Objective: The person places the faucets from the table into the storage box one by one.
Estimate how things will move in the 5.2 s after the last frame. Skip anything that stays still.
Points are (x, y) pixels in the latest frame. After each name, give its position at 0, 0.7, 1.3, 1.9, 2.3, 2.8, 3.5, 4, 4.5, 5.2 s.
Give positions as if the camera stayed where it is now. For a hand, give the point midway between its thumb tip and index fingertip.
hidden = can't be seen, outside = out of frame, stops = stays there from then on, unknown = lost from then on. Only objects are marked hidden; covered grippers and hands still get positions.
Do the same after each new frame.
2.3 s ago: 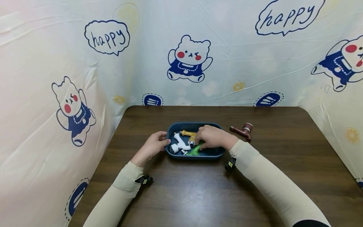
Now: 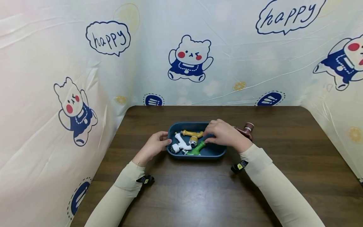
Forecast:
right hand: (199, 139) (205, 138) (209, 135) (217, 133) (222, 132) (230, 130) (238, 127) (243, 126) (245, 128) (246, 132)

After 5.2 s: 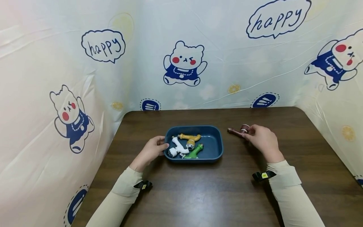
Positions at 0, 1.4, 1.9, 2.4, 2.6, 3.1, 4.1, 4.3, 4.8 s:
reddish-brown faucet: (242, 132) (243, 133) (243, 132) (242, 131) (242, 131) (241, 127) (239, 125) (238, 125) (235, 122)
right hand: (241, 133) (240, 139) (243, 135) (244, 133) (244, 132) (243, 129) (240, 126) (240, 125) (237, 123)

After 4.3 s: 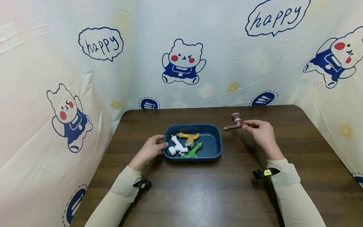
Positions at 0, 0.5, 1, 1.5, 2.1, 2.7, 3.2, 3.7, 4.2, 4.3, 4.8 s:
reddish-brown faucet: (237, 124) (234, 121) (229, 122) (224, 124) (220, 127) (217, 128) (215, 128) (213, 129) (211, 130) stops
right hand: (239, 124) (236, 121) (230, 121) (225, 123) (221, 125) (218, 126) (216, 127) (214, 127) (212, 128) stops

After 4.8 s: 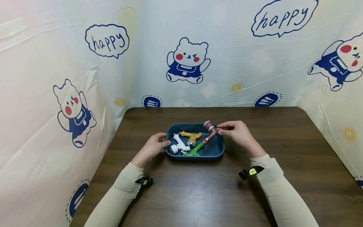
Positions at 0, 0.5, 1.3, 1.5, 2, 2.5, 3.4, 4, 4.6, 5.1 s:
reddish-brown faucet: (212, 131) (211, 132) (210, 132) (210, 132) (209, 133) (209, 134) (209, 137) (207, 138) stops
right hand: (213, 129) (212, 130) (211, 131) (211, 131) (210, 132) (209, 133) (208, 135) (206, 135) (204, 136) (202, 136)

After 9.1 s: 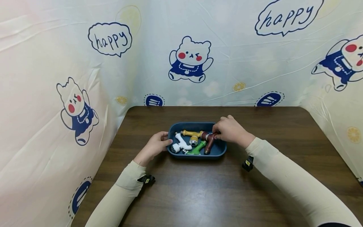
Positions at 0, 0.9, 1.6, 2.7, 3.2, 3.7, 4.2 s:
right hand: (209, 137) (209, 136) (211, 133) (214, 132) (216, 133) (218, 134) (219, 137)

